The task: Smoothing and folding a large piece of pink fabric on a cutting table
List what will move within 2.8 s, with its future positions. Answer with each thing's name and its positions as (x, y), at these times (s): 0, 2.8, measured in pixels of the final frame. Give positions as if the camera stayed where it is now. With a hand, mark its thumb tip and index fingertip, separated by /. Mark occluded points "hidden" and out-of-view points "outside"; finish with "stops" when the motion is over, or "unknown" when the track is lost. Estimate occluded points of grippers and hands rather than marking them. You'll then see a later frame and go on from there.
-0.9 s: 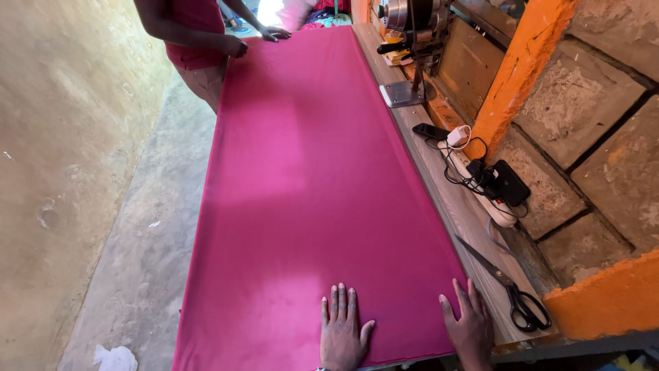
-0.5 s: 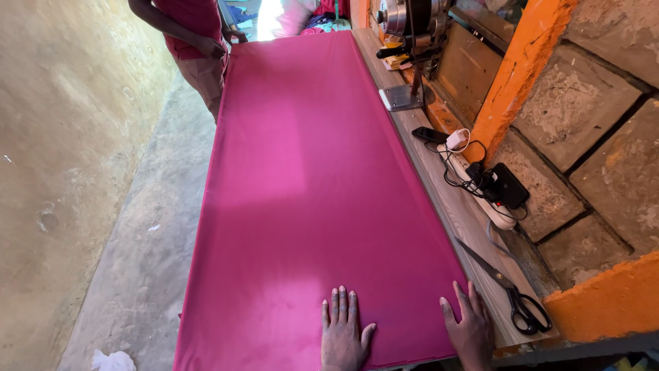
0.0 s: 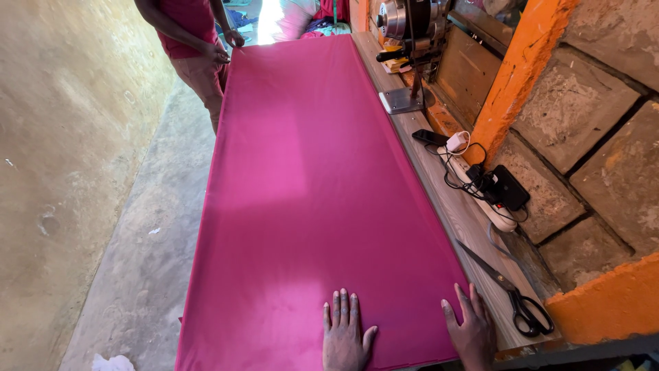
right hand: (443, 305)/(456, 284) (438, 322)/(443, 297)

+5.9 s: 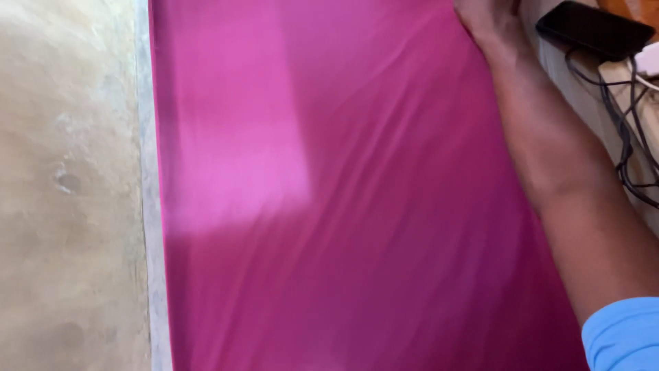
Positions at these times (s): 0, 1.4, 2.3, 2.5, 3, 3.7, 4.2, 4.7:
pink fabric sheet: hidden (311, 209) (351, 176) (341, 193) (328, 198) (339, 187) (341, 179) (341, 179)
pink fabric sheet: hidden hidden hidden hidden hidden outside outside (37, 319)

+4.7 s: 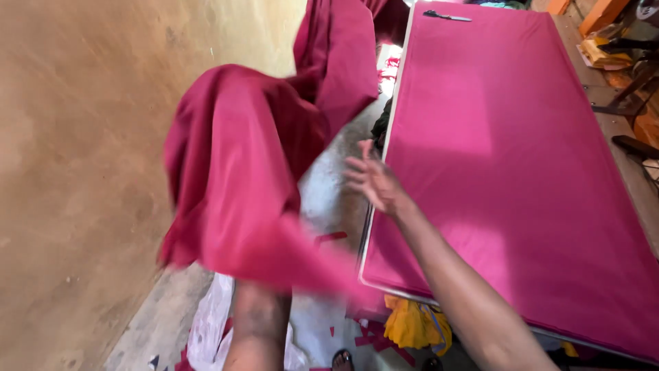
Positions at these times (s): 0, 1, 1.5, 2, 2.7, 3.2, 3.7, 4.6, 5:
pink fabric sheet: (273, 149) (353, 200) (328, 188) (310, 189) (294, 187) (289, 170) (308, 170) (327, 153) (333, 153)
left hand: (261, 133)/(240, 119) (309, 212)/(307, 210) (257, 289)/(241, 270) (313, 333)/(314, 335) (246, 287)/(232, 304) (225, 265)/(216, 273) (264, 255)/(278, 251) (261, 220)/(264, 209) (307, 226)/(299, 229)
right hand: (370, 147)/(366, 141) (414, 240)/(413, 242) (406, 255)/(398, 255) (350, 256)/(328, 249) (284, 233)/(283, 232) (330, 277)/(329, 276) (339, 277)/(345, 269) (375, 232)/(384, 230) (298, 245)/(304, 244)

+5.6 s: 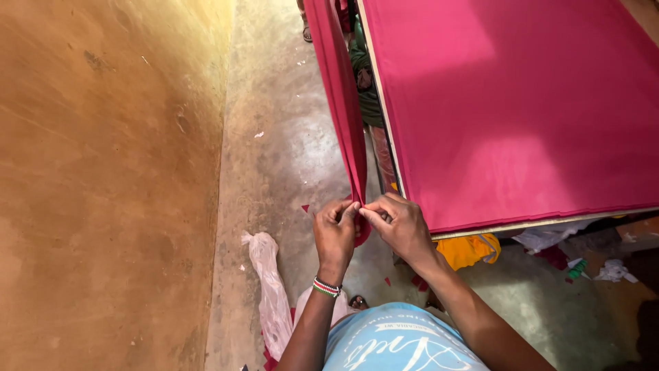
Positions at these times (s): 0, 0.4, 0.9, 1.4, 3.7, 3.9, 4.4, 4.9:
pink fabric sheet: (342, 103) (341, 115) (330, 127) (331, 134) (195, 131) (307, 118) (461, 81) (519, 73)
left hand: (357, 202)/(359, 202) (350, 217)/(358, 219) (351, 225)/(356, 223) (351, 239)/(358, 236) outside (110, 279)/(110, 281) (312, 226)/(313, 229) (394, 208)/(395, 213)
right hand: (364, 211)/(364, 207) (359, 225)/(358, 223) (359, 237)/(359, 234) (356, 250)/(358, 254) (401, 225)/(402, 227) (474, 208)/(481, 204) (655, 154)/(658, 163) outside

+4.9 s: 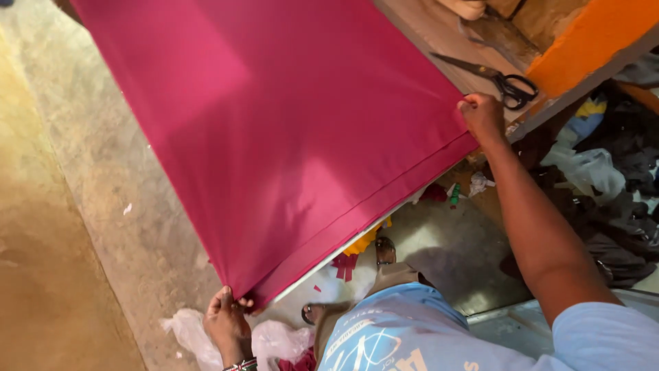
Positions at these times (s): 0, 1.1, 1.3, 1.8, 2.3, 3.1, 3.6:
pink fabric sheet: (273, 103) (282, 136) (289, 138) (296, 145) (304, 138) (289, 107) (289, 107)
left hand: (226, 292)/(229, 296) (239, 303)/(238, 306) (240, 305)/(241, 309) (243, 307)/(242, 313) (298, 225)/(274, 211) (336, 221)/(316, 199) (251, 271)/(227, 261)
right hand: (459, 106)/(462, 105) (485, 129)/(490, 127) (486, 130)/(492, 128) (489, 133)/(496, 135) (493, 132)/(500, 136) (439, 117)/(438, 98) (438, 120)/(437, 103)

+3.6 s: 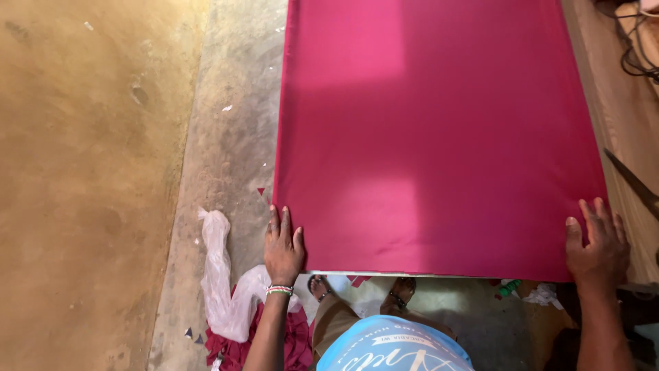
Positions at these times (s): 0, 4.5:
right hand: (573, 219)/(584, 202) (525, 160)/(544, 133)

